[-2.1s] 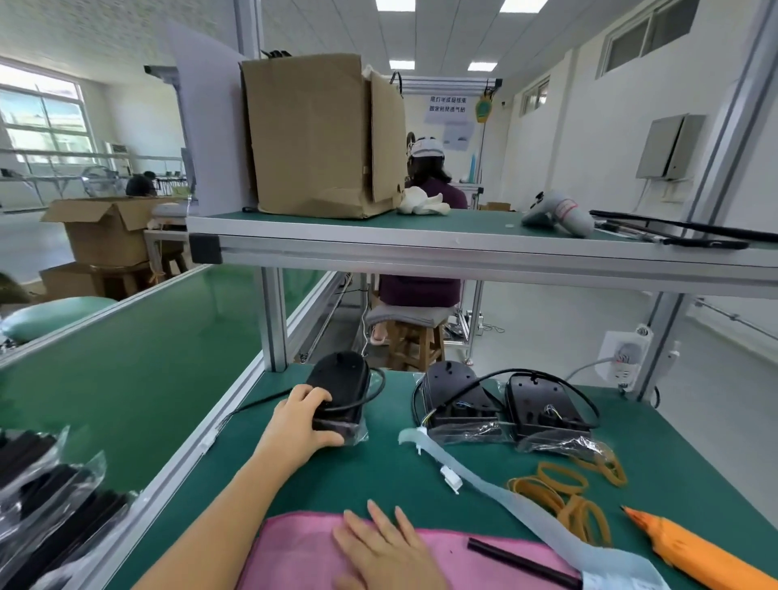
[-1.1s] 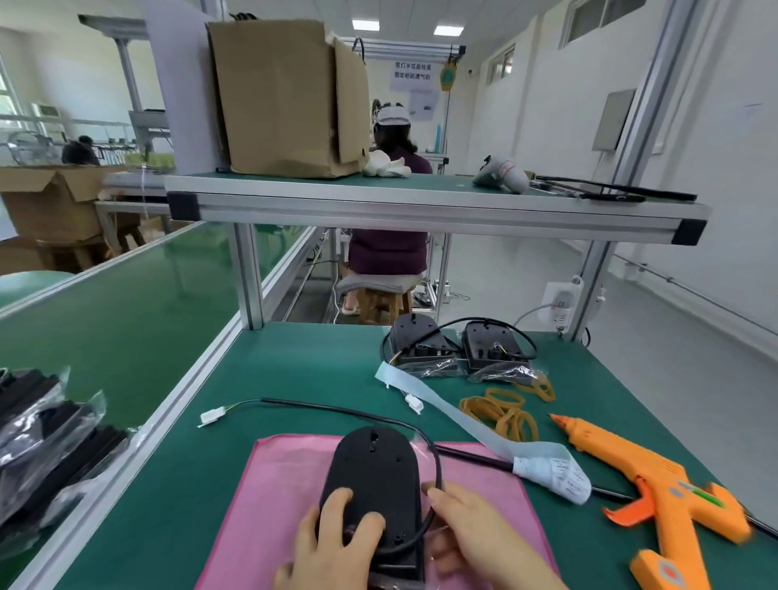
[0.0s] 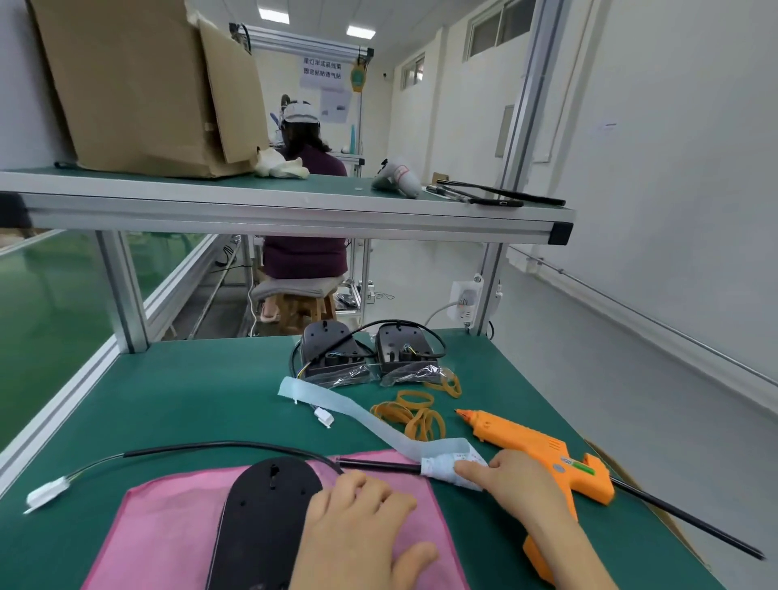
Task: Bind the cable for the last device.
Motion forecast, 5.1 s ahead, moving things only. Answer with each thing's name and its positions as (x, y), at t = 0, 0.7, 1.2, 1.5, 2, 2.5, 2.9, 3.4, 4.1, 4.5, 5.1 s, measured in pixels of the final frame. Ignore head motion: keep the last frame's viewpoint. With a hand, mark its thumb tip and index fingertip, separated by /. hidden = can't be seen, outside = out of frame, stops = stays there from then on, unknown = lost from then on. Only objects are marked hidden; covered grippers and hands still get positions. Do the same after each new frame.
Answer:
label roll with blue backing strip: (455, 464) (450, 458) (456, 473) (464, 474) (466, 474) (467, 475) (468, 478) (472, 474) (465, 469) (470, 453) (460, 462)
small white label sticker: hidden hidden hidden hidden hidden hidden hidden hidden (423, 430) (433, 484) (380, 464)
left hand: (438, 564)/(419, 545) (439, 475)/(439, 475) (448, 457)/(445, 430) (470, 481)/(480, 464) (470, 524)/(455, 504) (473, 515)/(463, 495) (476, 510)/(460, 500) (468, 471)/(457, 490) (413, 440)/(412, 444) (426, 501)/(422, 502) (368, 469)/(372, 477)
right hand: (456, 459)/(498, 483) (468, 476)/(476, 482) (459, 480)/(466, 491) (460, 479)/(468, 489) (466, 480)/(471, 494) (470, 488)/(469, 491) (469, 484)/(471, 493) (468, 473)/(470, 491) (481, 455)/(480, 471) (495, 428)/(492, 436) (499, 431)/(494, 435)

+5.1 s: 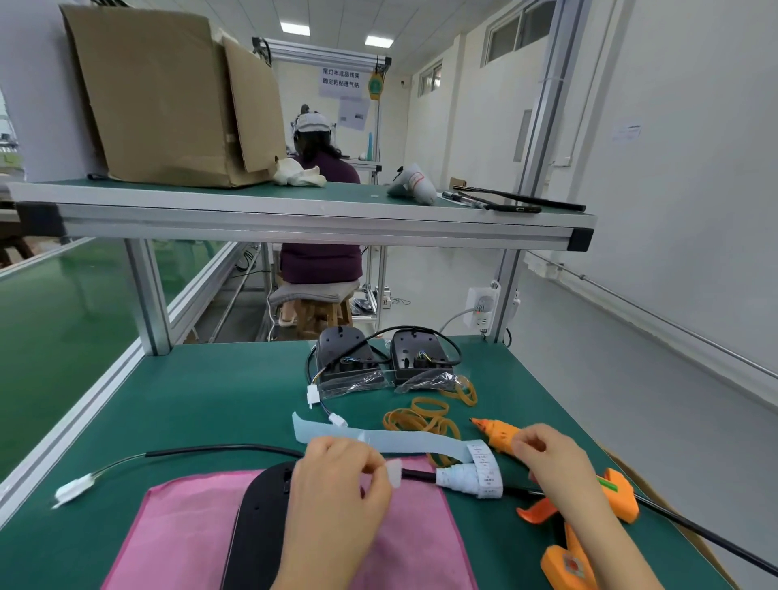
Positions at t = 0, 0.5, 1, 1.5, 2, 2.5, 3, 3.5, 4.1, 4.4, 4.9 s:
small white label sticker: (393, 473) (334, 463) (310, 503) (299, 550) outside (305, 499) (289, 509) (291, 517) stops
left hand: (380, 478)/(385, 486) (320, 464)/(320, 478) (301, 506)/(297, 510) (300, 545)/(287, 553) outside (253, 501)/(261, 511) (282, 506)/(271, 519) (279, 499)/(274, 515) (273, 500)/(272, 512) (280, 497)/(270, 502) (298, 501)/(266, 507)
right hand: (515, 442)/(511, 447) (332, 504)/(339, 520) (311, 507)/(312, 527) (302, 555)/(302, 567) outside (311, 501)/(317, 511) (293, 503)/(296, 511) (299, 509)/(307, 519) (303, 509)/(309, 522) (299, 509)/(307, 520) (322, 504)/(315, 495)

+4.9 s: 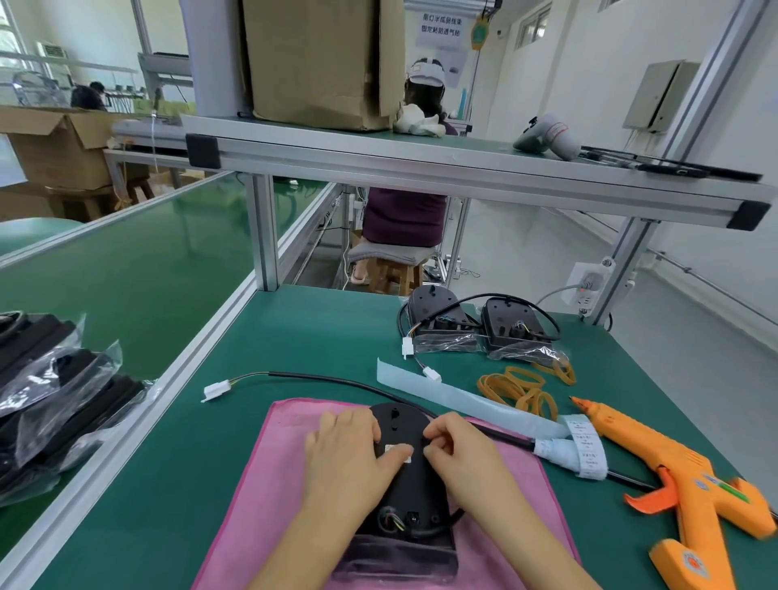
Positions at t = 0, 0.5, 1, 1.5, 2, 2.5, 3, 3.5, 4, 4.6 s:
black device with cable: (401, 487) (399, 488) (401, 491) (404, 486) (411, 454) (417, 442) (416, 438) (428, 436) (436, 441) (431, 446)
small white label sticker: (400, 453) (398, 454) (398, 453) (401, 450) (410, 420) (415, 411) (413, 407) (420, 406) (431, 413) (424, 423)
left hand: (408, 438)/(379, 436) (373, 445)/(368, 433) (375, 468)/(361, 490) (363, 484)/(362, 486) (372, 453)/(370, 420) (391, 459)/(368, 410) (379, 457)/(367, 408) (429, 491)/(403, 402) (406, 418)/(386, 365) (418, 353)/(417, 354)
right hand: (426, 446)/(422, 436) (418, 454)/(421, 440) (447, 500)/(461, 535) (443, 501)/(440, 494) (444, 495)/(446, 475) (438, 466)/(436, 447) (438, 459)/(449, 422) (437, 425)/(419, 421) (441, 438)/(430, 422) (434, 437)/(421, 425)

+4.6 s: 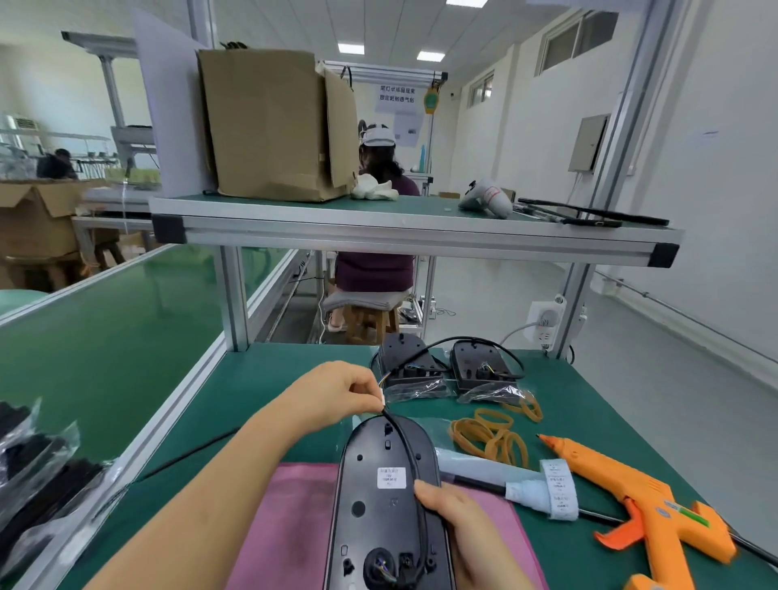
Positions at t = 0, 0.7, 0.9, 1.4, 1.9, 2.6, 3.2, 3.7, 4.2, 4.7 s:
black device with cable: (389, 505) (392, 497) (388, 499) (387, 501) (392, 496) (388, 485) (367, 463) (361, 459) (351, 450) (356, 454)
small white label sticker: (391, 478) (393, 468) (391, 470) (388, 470) (397, 467) (394, 454) (369, 432) (359, 428) (350, 418) (353, 424)
left hand: (382, 406)/(380, 409) (368, 409)/(358, 415) (367, 415)/(353, 427) (364, 437)/(358, 442) (376, 460)/(368, 467) (385, 497)/(383, 481) (354, 466)/(358, 468) (347, 464)/(352, 464) (340, 457)/(344, 456) (340, 469)/(339, 450)
right hand: (400, 493)/(389, 481) (404, 484)/(405, 481) (401, 488)/(398, 485) (402, 488)/(385, 484) (410, 481)/(394, 480) (411, 468)/(385, 473) (371, 547)/(382, 514) outside (344, 573)/(338, 537) (433, 489)/(423, 481)

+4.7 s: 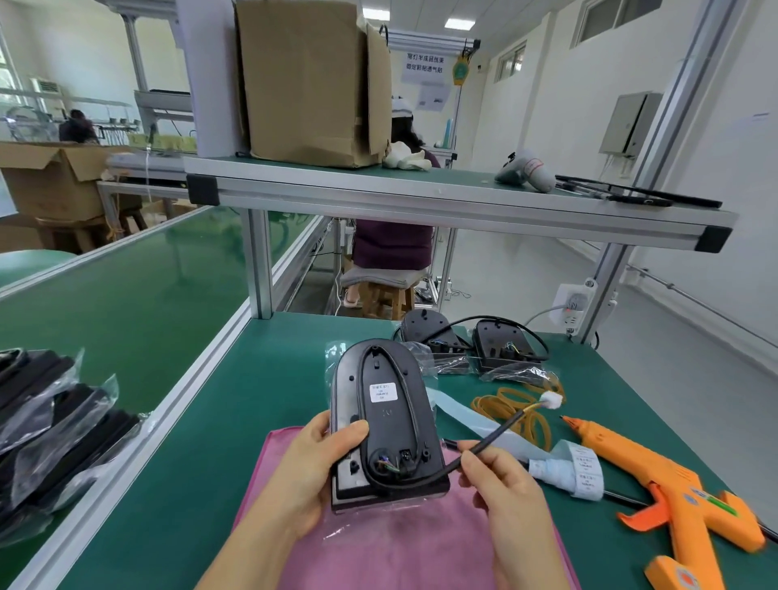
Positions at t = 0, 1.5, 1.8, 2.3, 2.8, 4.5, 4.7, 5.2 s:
black device with cable: (385, 422) (411, 495) (412, 494) (419, 480) (398, 491) (405, 482) (401, 485) (409, 485)
small white label sticker: (383, 393) (409, 483) (407, 485) (417, 478) hidden (408, 488) (406, 499) (416, 496)
tan rubber band: hidden hidden hidden hidden hidden (467, 334) (412, 342) (423, 373)
left hand: (371, 434)/(367, 417) (415, 451)/(356, 384) (426, 428)/(376, 360) (441, 374)/(426, 356) (496, 400)/(484, 397) (460, 323)/(464, 328) (402, 335)/(404, 340) (406, 395)/(410, 406)
right hand: (461, 460)/(452, 451) (424, 473)/(418, 467) (422, 481)/(418, 463) (429, 479)/(409, 453) (567, 433)/(587, 404) (527, 475)/(499, 452) (419, 523)/(406, 438) (424, 474)/(403, 386)

